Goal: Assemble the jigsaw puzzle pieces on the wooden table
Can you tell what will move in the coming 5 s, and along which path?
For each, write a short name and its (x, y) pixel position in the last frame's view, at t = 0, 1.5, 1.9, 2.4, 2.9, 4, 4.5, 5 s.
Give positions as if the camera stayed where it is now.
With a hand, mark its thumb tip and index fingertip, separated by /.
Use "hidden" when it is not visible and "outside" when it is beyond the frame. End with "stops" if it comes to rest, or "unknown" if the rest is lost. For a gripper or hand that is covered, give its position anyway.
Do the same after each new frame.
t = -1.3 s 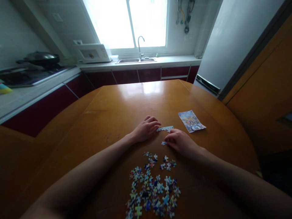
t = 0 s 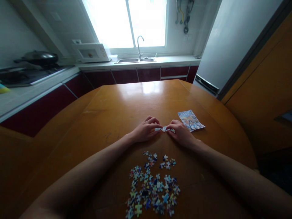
right hand: (168, 130)/(166, 131) (168, 130)/(166, 132) (173, 127)/(168, 129) (174, 126)/(169, 129) (171, 129)/(167, 129) (170, 129)/(167, 130) (167, 131)/(165, 132) (167, 127)/(166, 130)

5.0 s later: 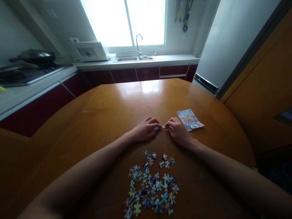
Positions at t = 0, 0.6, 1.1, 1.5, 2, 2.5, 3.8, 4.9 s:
light blue puzzle piece: (163, 127) (163, 128) (163, 128) (160, 128) (163, 127) (170, 123) (168, 128) (166, 129)
right hand: (166, 127)/(165, 129) (164, 129)/(165, 131) (164, 128)/(163, 130) (163, 129)/(162, 130) (166, 127)/(166, 129) (170, 122)/(170, 126) (172, 127)/(167, 128) (170, 129)/(165, 132)

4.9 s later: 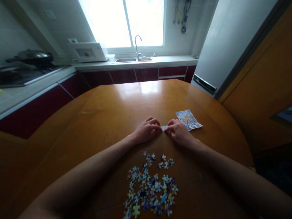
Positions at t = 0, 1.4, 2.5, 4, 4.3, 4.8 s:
left hand: (159, 130)/(162, 132) (160, 131)/(164, 129) (153, 126)/(160, 129) stops
right hand: (169, 130)/(164, 133) (172, 125)/(167, 126) (172, 126)/(167, 127) stops

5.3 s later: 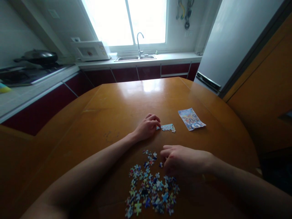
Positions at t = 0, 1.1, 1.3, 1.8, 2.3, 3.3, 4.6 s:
pale blue patterned puzzle piece: hidden (164, 146) (165, 142) (165, 142) (164, 139) (165, 128) (162, 128)
left hand: (155, 125)/(161, 128) (155, 125)/(161, 128) (156, 124)/(161, 127) (156, 124)/(160, 128) (156, 124)/(160, 128) (162, 132)/(164, 130) (154, 125)/(160, 128)
right hand: (167, 176)/(171, 178) (167, 146)/(165, 147) (168, 140)/(166, 142) (169, 142)/(166, 144) (167, 139)/(166, 141) (167, 127)/(165, 128) (168, 128)/(164, 129)

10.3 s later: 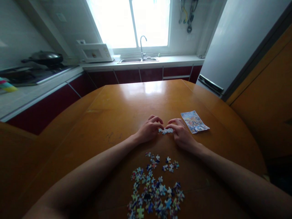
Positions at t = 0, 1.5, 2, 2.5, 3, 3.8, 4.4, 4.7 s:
left hand: (156, 128)/(164, 131) (156, 125)/(162, 129) (157, 122)/(160, 126) (162, 173)/(161, 175) (162, 185)/(163, 186) (144, 158)/(141, 159) (143, 139)/(140, 142) (143, 139)/(142, 143)
right hand: (174, 130)/(165, 130) (167, 146)/(164, 149) (166, 146)/(164, 150) (167, 146)/(164, 150) (165, 146)/(163, 150) (166, 147)/(163, 150) (166, 147)/(163, 151) (164, 149)/(163, 152)

